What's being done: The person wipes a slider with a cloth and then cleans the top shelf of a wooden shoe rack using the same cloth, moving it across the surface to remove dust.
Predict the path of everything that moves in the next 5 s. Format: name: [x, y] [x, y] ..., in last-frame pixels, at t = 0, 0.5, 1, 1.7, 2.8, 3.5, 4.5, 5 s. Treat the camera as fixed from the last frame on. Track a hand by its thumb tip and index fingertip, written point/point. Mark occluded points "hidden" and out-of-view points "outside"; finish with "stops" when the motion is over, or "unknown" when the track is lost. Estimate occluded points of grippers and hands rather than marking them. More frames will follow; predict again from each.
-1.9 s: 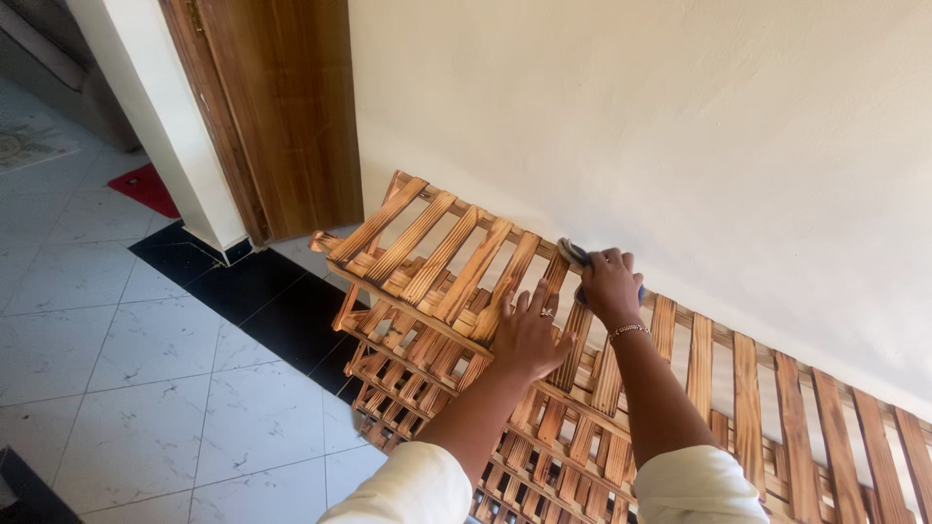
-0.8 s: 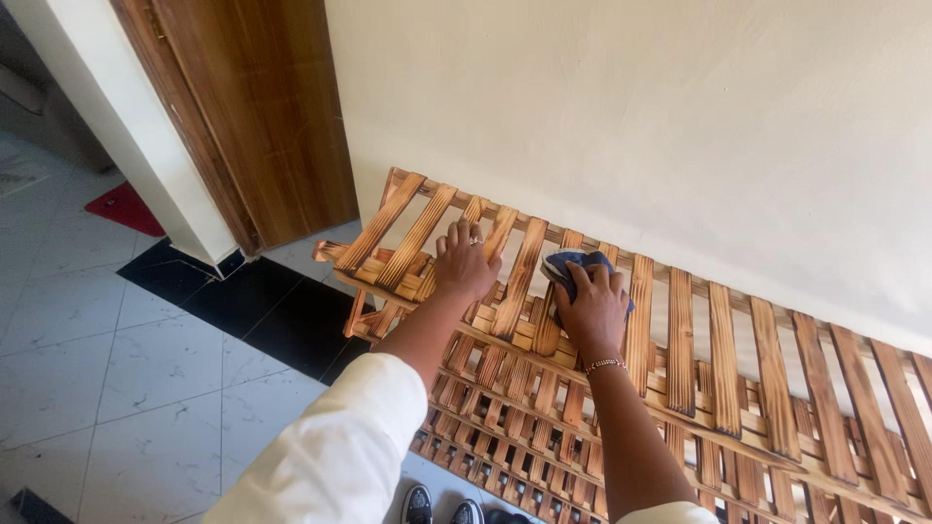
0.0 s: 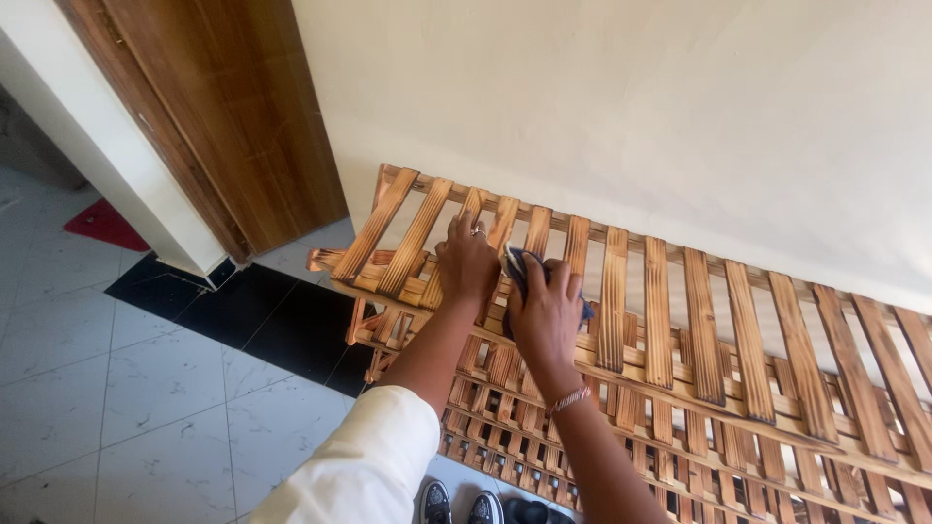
dark blue cloth with cream trim: [536, 277] [538, 204] [488, 189] [502, 223] [496, 239] [449, 277] [430, 156] [372, 176]
left hand: [496, 239]/[480, 229] [484, 244]/[470, 222] [495, 233]/[471, 230] [472, 217]/[458, 210] [398, 241]/[366, 217] [394, 239]/[367, 217] [385, 240]/[367, 220] [386, 237]/[356, 218]
right hand: [521, 281]/[536, 258] [535, 206]/[536, 201] [488, 208]/[481, 186] [495, 239]/[502, 218] [485, 258]/[497, 233] [417, 307]/[424, 271] [435, 165]/[433, 153] [380, 187]/[372, 173]

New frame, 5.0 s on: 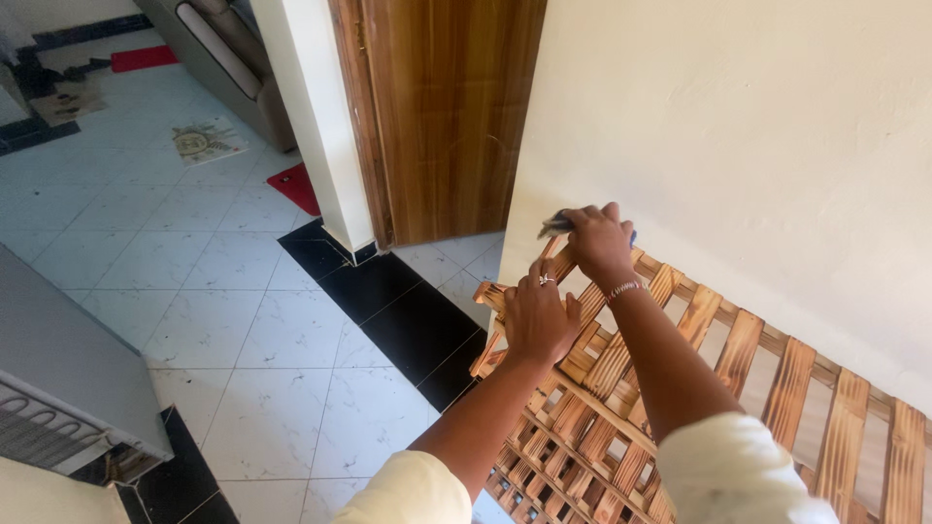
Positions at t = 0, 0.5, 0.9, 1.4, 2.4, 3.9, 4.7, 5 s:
dark blue cloth with cream trim: [565, 224] [568, 262] [594, 312] [558, 288] [536, 332] [627, 343] [581, 382] [611, 424]
left hand: [568, 297]/[541, 265] [559, 281]/[535, 242] [605, 313]/[573, 288] [562, 296]/[541, 265] [548, 332]/[539, 309] [591, 305]/[561, 264] [599, 319]/[563, 265] [601, 322]/[566, 262]
right hand: [571, 238]/[565, 220] [560, 288]/[554, 266] [644, 326]/[670, 310] [646, 336]/[679, 320] [644, 332]/[672, 323] [699, 338]/[701, 306] [577, 427]/[585, 366] [624, 456]/[629, 406]

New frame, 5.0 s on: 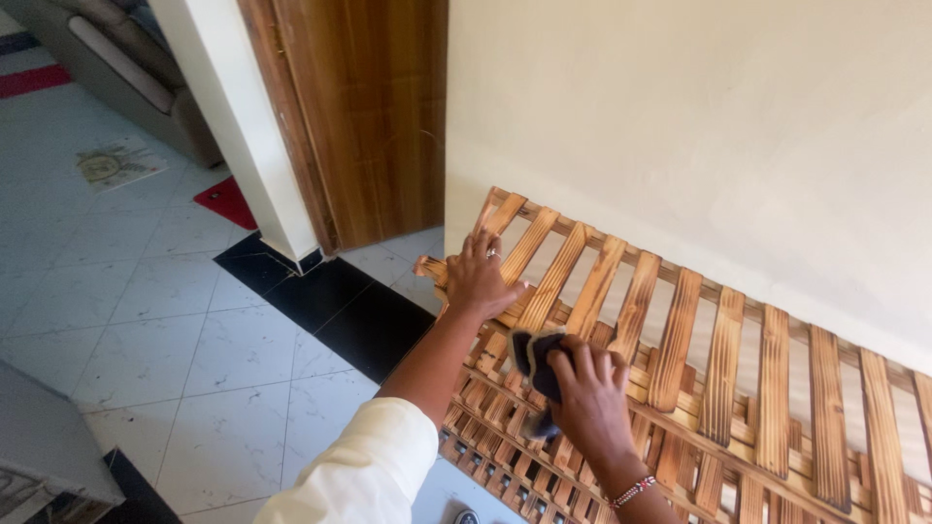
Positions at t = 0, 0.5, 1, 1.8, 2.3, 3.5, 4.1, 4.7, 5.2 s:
dark blue cloth with cream trim: [543, 370] [610, 316] [623, 312] [633, 302] [631, 297] [627, 347] [623, 306] [632, 262] [639, 247]
left hand: [529, 285]/[493, 236] [522, 289]/[492, 235] [523, 287]/[493, 235] [525, 281]/[495, 236] [602, 303]/[571, 280] [597, 297]/[563, 302] [603, 296]/[566, 310] [591, 299]/[568, 307] [591, 300]/[571, 267]
right hand: [557, 396]/[555, 352] [623, 332]/[640, 302] [647, 311]/[663, 307] [603, 313]/[635, 291] [632, 311]/[645, 298] [623, 371]/[639, 356] [628, 310]/[639, 298] [629, 278]/[642, 248] [652, 244]/[644, 229]

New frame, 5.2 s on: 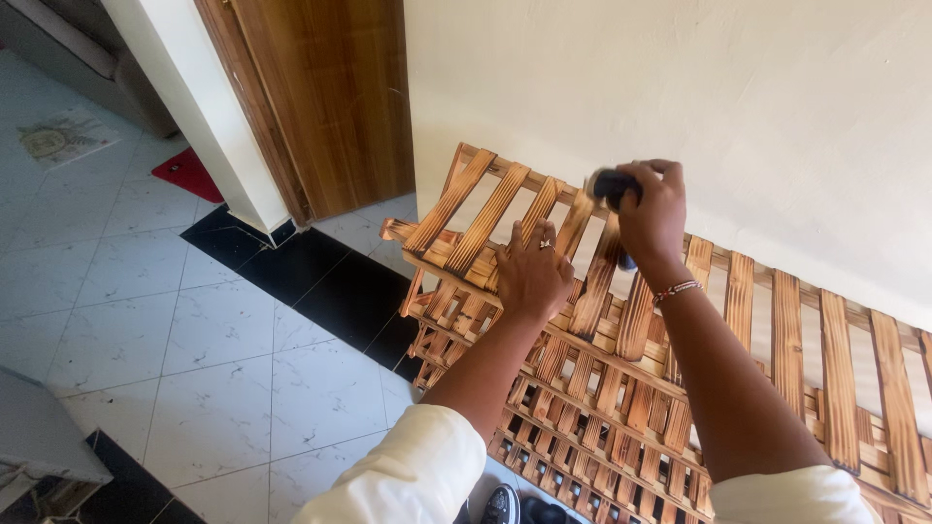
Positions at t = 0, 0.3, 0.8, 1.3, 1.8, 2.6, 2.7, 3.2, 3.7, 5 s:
dark blue cloth with cream trim: [615, 195] [609, 213] [617, 189] [586, 179] [628, 196] [749, 243] [721, 257] [668, 300] [669, 313] [761, 361]
left hand: [567, 253]/[547, 221] [563, 239]/[546, 283] [551, 234]/[550, 243] [554, 235]/[550, 252] [570, 262]/[542, 265] [578, 263]/[543, 277] [579, 264]/[544, 275] [584, 264]/[546, 273] [583, 262]/[545, 270] [580, 261]/[556, 229]
right hand: [628, 191]/[620, 176] [636, 185]/[664, 161] [615, 197]/[631, 186] [593, 192]/[603, 184] [632, 217]/[635, 191] [761, 262]/[765, 244] [707, 264]/[711, 253] [603, 318]/[644, 282] [659, 340]/[650, 310] [752, 365]/[752, 339]

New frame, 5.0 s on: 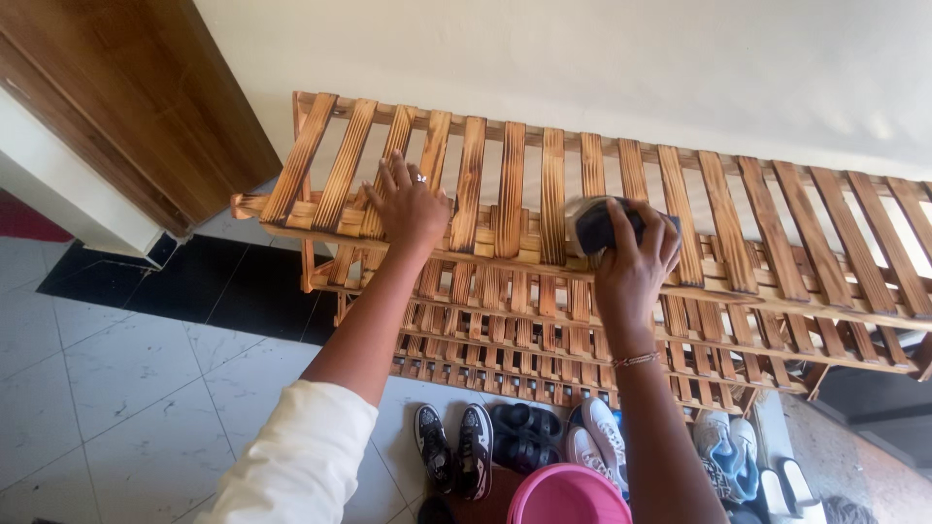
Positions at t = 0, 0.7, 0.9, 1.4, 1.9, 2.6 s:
dark blue cloth with cream trim: [609, 229] [590, 258] [639, 264] [743, 234] [762, 232] [838, 252]
left hand: [442, 192]/[411, 168] [443, 186]/[422, 206] [453, 183]/[421, 150] [628, 220]/[593, 182] [646, 235]/[610, 194] [646, 227]/[599, 172]
right hand: [604, 235]/[596, 212] [586, 278]/[572, 252] [654, 289]/[645, 250] [785, 216]/[813, 207] [764, 228]/[781, 222] [830, 268]/[864, 249]

